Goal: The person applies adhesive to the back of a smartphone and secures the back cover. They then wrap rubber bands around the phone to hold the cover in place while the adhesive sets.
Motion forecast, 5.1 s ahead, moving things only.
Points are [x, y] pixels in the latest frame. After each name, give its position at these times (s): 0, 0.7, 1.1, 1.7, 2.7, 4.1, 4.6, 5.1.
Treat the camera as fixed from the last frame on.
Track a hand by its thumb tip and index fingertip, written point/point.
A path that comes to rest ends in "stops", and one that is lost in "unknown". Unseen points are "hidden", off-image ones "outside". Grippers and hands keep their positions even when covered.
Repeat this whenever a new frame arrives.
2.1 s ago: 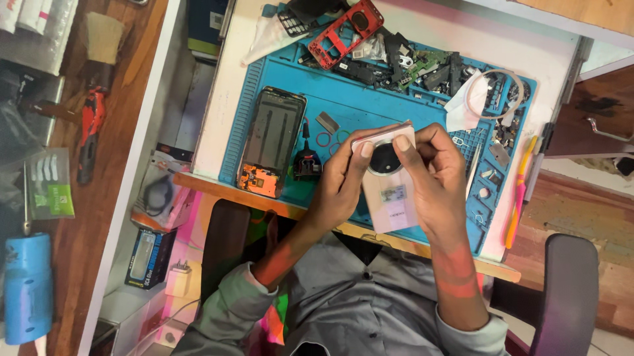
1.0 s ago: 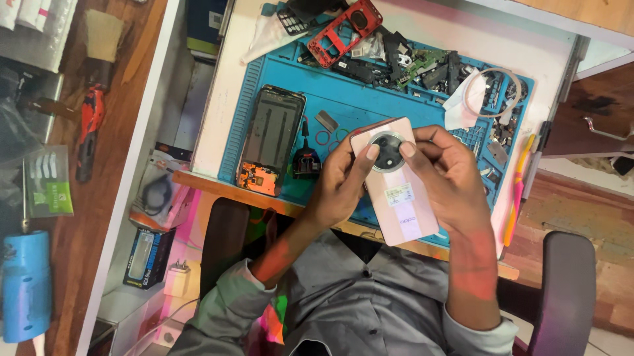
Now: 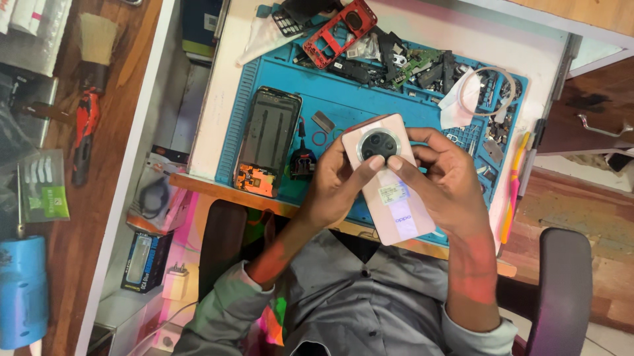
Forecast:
pink Oppo smartphone: [388, 179] [369, 159] [371, 162] [372, 159] [333, 160] [316, 161] stops
left hand: [376, 161]/[378, 129] [355, 139]/[359, 108] [347, 144]/[354, 107] [354, 144]/[359, 107] [319, 140]/[312, 99] [286, 136]/[284, 112] [278, 140]/[313, 120] [275, 135]/[284, 96]
right hand: [390, 162]/[390, 136] [421, 187]/[412, 175] [418, 207]/[414, 183] [424, 183]/[413, 175] [385, 188]/[389, 164] [359, 212]/[361, 193] [365, 199]/[363, 175] [386, 206]/[370, 189]

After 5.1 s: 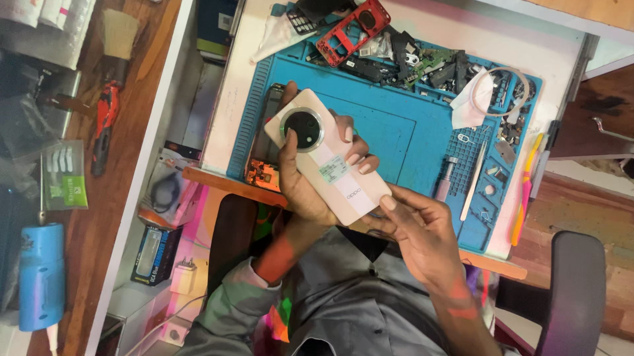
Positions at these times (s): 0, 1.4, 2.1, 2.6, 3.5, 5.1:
pink Oppo smartphone: [328, 156] [376, 153] [361, 160] [376, 171] [385, 183] [383, 191]
left hand: [284, 130]/[293, 93] [328, 137]/[355, 104] [318, 132]/[363, 106] [343, 142]/[379, 110] [357, 147]/[400, 120] [365, 154]/[406, 156]
right hand: [392, 202]/[376, 186] [400, 202]/[392, 205] [419, 175]/[410, 162] [451, 152]/[461, 130] [396, 147]/[404, 126] unknown

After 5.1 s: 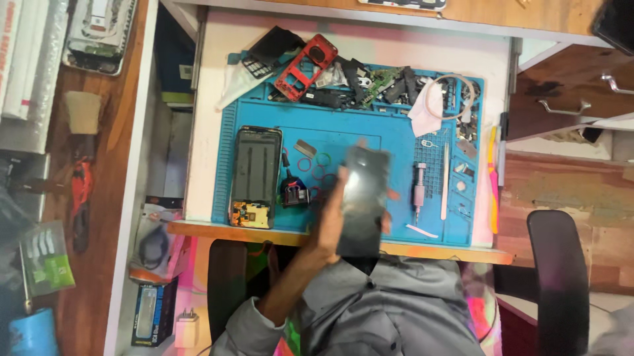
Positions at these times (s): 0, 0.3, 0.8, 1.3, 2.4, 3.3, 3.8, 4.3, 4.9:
pink Oppo smartphone: [364, 203] [406, 278] [403, 259] [335, 183] [339, 200] [379, 224] [313, 180] [302, 171] [301, 171]
red rubber band: hidden hidden hidden [380, 143] [475, 127] [402, 199] [333, 172] [315, 165] [316, 164]
yellow rubber band: hidden hidden hidden [372, 151] hidden [361, 164] stops
left hand: [340, 171]/[380, 166] [413, 249]/[451, 247] [408, 265]/[437, 228] [345, 177]/[358, 157] [347, 206]/[371, 186] [377, 239]/[398, 207] [311, 164]/[316, 128] [302, 155]/[311, 143] [297, 158]/[295, 151]

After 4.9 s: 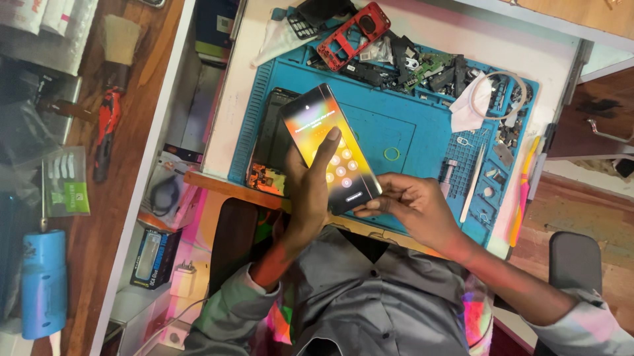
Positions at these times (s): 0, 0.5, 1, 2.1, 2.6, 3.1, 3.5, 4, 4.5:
pink Oppo smartphone: [331, 149] [330, 148] [330, 151] [404, 200] [350, 175] [360, 181] [354, 184] [387, 201] [369, 200]
red rubber band: [348, 144] [344, 142] [343, 142] [385, 194] [331, 178] [342, 181] [332, 183] hidden hidden
yellow rubber band: [391, 153] [391, 153] [391, 153] [391, 153] [393, 155] [396, 156] [455, 152] [438, 203] [395, 209]
left hand: [332, 134]/[329, 128] [326, 134]/[327, 127] [327, 134]/[325, 123] [366, 173]/[402, 173] [368, 174]/[377, 143] [380, 165]/[389, 159] [374, 178]/[387, 167] [407, 215]/[424, 189] [390, 212]/[404, 181]
right hand: [373, 202]/[360, 188] [380, 195]/[367, 200] [391, 188]/[385, 160] [435, 164]/[420, 157] [405, 167]/[399, 153] [414, 160]/[407, 163] [535, 130]/[530, 148] [421, 249]/[412, 146] [393, 238]/[374, 190]

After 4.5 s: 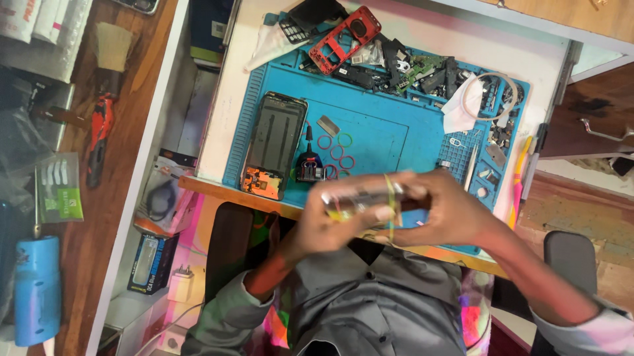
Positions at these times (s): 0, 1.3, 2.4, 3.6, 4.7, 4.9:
pink Oppo smartphone: [363, 201] [323, 159] [293, 143] [342, 167] [398, 221] [398, 223]
red rubber band: hidden [304, 168] hidden hidden [370, 223] [360, 214]
yellow rubber band: [390, 210] [339, 150] [307, 136] [362, 163] hidden hidden
pink rubber band: hidden hidden hidden [402, 178] [415, 217] [414, 224]
left hand: [384, 212]/[397, 181] [259, 120]/[319, 92] [231, 109]/[292, 96] [352, 171]/[309, 94] [363, 226]/[415, 200] [357, 230]/[410, 199]
right hand: [388, 238]/[369, 191] [375, 207]/[365, 176] [367, 175]/[354, 159] [503, 205]/[502, 207] [395, 265]/[389, 195] [403, 272]/[413, 209]

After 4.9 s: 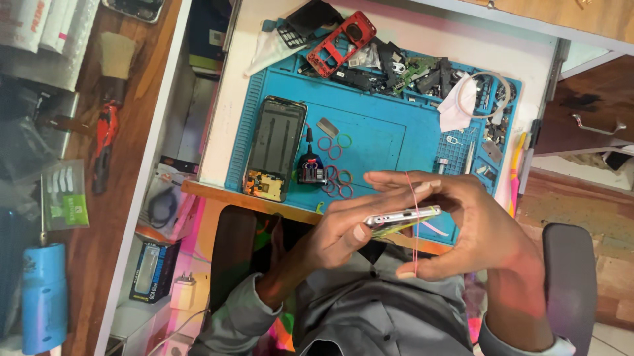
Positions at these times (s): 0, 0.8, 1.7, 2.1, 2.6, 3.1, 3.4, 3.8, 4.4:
pink Oppo smartphone: [400, 221] [348, 180] [347, 177] [345, 173] [348, 180] [345, 181] [337, 161] [290, 133] [337, 157]
red rubber band: [362, 213] [330, 186] [329, 182] [328, 179] [329, 184] [327, 187] [320, 167] [272, 140] hidden
yellow rubber band: hidden [366, 176] [364, 172] [363, 168] [365, 175] [363, 177] [355, 158] [305, 128] [354, 135]
pink rubber band: [416, 222] [355, 179] [349, 176] [347, 174] [347, 180] [345, 181] [336, 161] [289, 134] hidden
left hand: [361, 228]/[411, 197] [303, 141]/[358, 140] [303, 139]/[350, 140] [300, 139]/[353, 138] [306, 145]/[340, 118] [307, 138]/[322, 158] [311, 137]/[335, 122] [265, 112]/[287, 82] [368, 172]/[365, 157]
right hand: [406, 269]/[415, 207] [385, 236]/[356, 206] [400, 196]/[373, 194] [373, 241]/[374, 191] [369, 240]/[376, 199] [365, 243]/[373, 196] [360, 226]/[368, 180] [354, 188]/[349, 172] [383, 171]/[382, 162]

